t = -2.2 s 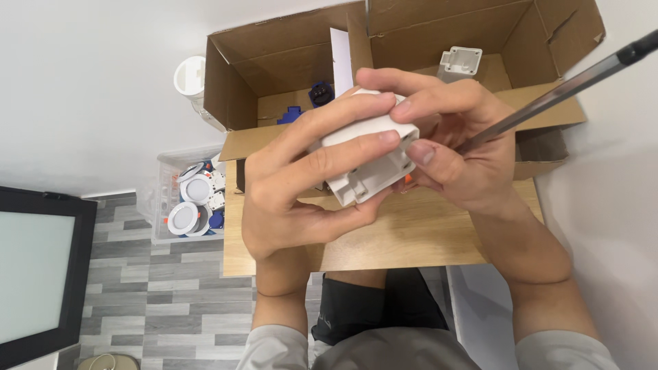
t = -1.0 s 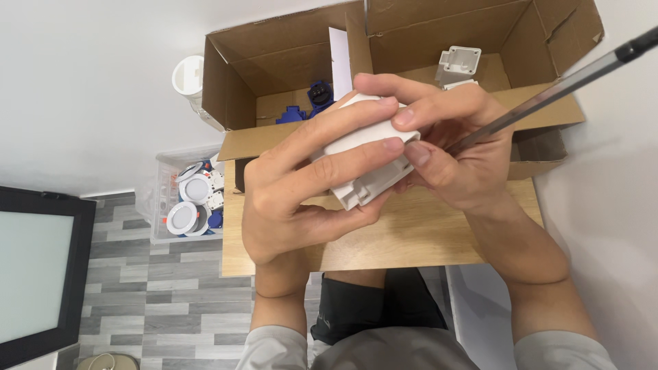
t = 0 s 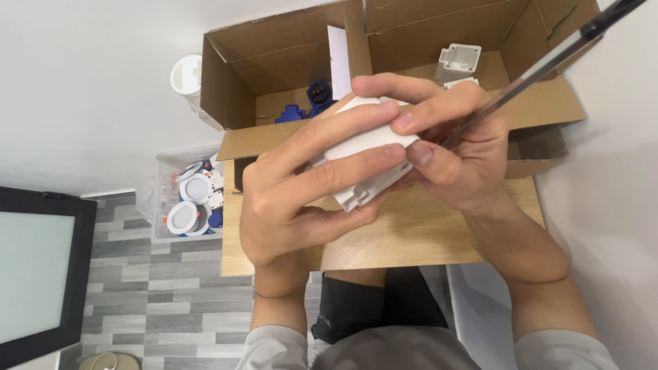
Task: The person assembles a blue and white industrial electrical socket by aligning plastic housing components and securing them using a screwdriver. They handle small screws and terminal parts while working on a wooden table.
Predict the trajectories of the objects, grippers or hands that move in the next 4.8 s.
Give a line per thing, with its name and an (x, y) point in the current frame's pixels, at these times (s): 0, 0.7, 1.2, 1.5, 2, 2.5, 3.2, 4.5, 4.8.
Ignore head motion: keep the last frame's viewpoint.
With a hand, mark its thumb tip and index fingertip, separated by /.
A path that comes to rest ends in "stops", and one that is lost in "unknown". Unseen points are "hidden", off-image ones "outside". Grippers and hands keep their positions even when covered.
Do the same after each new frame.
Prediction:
white plastic socket housing: (365, 152) (364, 155) (370, 154) (377, 148) (379, 144) (380, 143) (379, 134) (375, 135) (374, 137)
orange-handled screwdriver: (461, 131) (457, 133) (439, 143) (426, 134) (427, 129) (427, 128) (422, 118) stops
left hand: (393, 175)/(395, 152) (389, 177)/(393, 153) (391, 170)/(389, 124) (394, 156)/(395, 111) (400, 162)/(397, 115) (401, 155)/(398, 115) (392, 145)/(394, 106) (387, 149)/(388, 105) (388, 149)/(390, 106)
right hand: (414, 146)/(409, 131) (412, 146)/(405, 133) (393, 162)/(409, 115) (381, 153)/(406, 102) (378, 152)/(408, 101) (380, 148)/(406, 103) (377, 144)/(400, 93) (386, 135)/(394, 93) (377, 137)/(395, 95)

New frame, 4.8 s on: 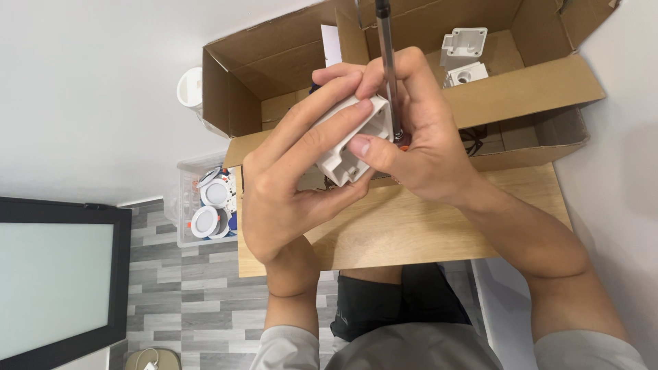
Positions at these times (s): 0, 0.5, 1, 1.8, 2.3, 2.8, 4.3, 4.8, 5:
white plastic socket housing: (353, 138) (350, 139) (355, 142) (356, 147) (355, 148) (355, 146) (358, 145) (375, 131) (381, 127)
orange-handled screwdriver: (396, 116) (394, 118) (400, 124) (406, 127) (410, 129) (403, 124) (406, 122) (486, 71) (551, 66)
left hand: (373, 149)/(365, 106) (374, 153)/(362, 108) (376, 163)/(366, 113) (376, 166)/(368, 117) (378, 170)/(369, 120) (381, 171)/(367, 116) (380, 159)/(372, 116) (398, 160)/(382, 96) (401, 160)/(391, 89)
right hand: (354, 139)/(369, 94) (354, 143)/(366, 94) (351, 152)/(368, 102) (352, 154)/(364, 104) (355, 152)/(366, 115) (355, 150)/(365, 107) (359, 146)/(364, 103) (453, 74)/(424, 79) (544, 9)/(511, 19)

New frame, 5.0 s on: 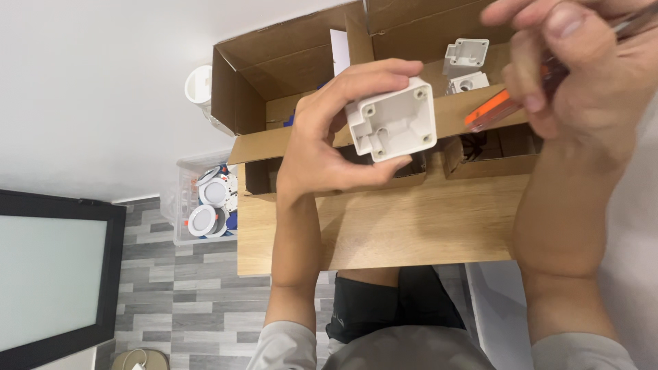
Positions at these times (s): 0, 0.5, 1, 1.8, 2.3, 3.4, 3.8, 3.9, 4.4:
white plastic socket housing: (393, 121) (414, 85) (437, 65) hidden hidden hidden hidden hidden (374, 140)
orange-handled screwdriver: (555, 70) (583, 82) (597, 75) (506, 196) (471, 251) (466, 222) (429, 196) (502, 205) (502, 205)
blue and white industrial socket: hidden hidden hidden hidden (242, 162) (194, 233) (208, 261) (247, 260) (370, 268)
left hand: (411, 154)/(405, 84) (434, 120)/(411, 54) (420, 84)/(406, 40) (198, 124)/(195, 130) (264, 172)/(252, 164) (196, 242)/(183, 235) (215, 281)/(190, 258) (255, 282)/(236, 259) (365, 291)/(365, 265)
right hand: (550, 16)/(519, 25) (594, 3)/(591, 66) (556, 22)/(548, 43) (486, 219)/(470, 198) (454, 255)/(422, 240) (434, 226)/(428, 218) (400, 212)/(404, 197) (381, 222)/(377, 219) (380, 289)/(381, 245)

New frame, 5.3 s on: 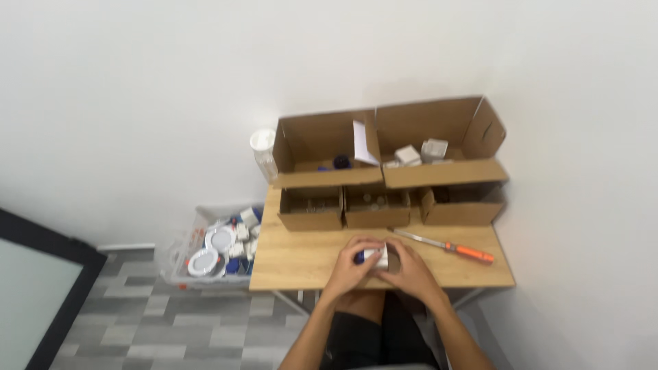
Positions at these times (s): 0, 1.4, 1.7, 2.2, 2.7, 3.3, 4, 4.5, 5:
blue and white industrial socket: (372, 257) (401, 192) (403, 195) (401, 195) (402, 187) (396, 184) (396, 186) (396, 185) (400, 197)
small round white cap: hidden hidden hidden hidden (407, 185) (404, 163) (399, 133) (403, 124) (407, 115)
left hand: (382, 254)/(383, 245) (419, 195)/(427, 184) (410, 199)/(436, 188) (425, 210)/(435, 188) (417, 196)/(420, 184) (377, 150)/(386, 154) (414, 154)/(405, 142) (410, 131)/(382, 126) (410, 212)/(412, 210)
right hand: (376, 277)/(383, 242) (394, 205)/(416, 168) (394, 203)/(417, 169) (394, 208)/(418, 168) (394, 203)/(415, 169) (393, 205)/(415, 170) (392, 204)/(413, 170) (392, 204)/(412, 170) (496, 196)/(522, 181)

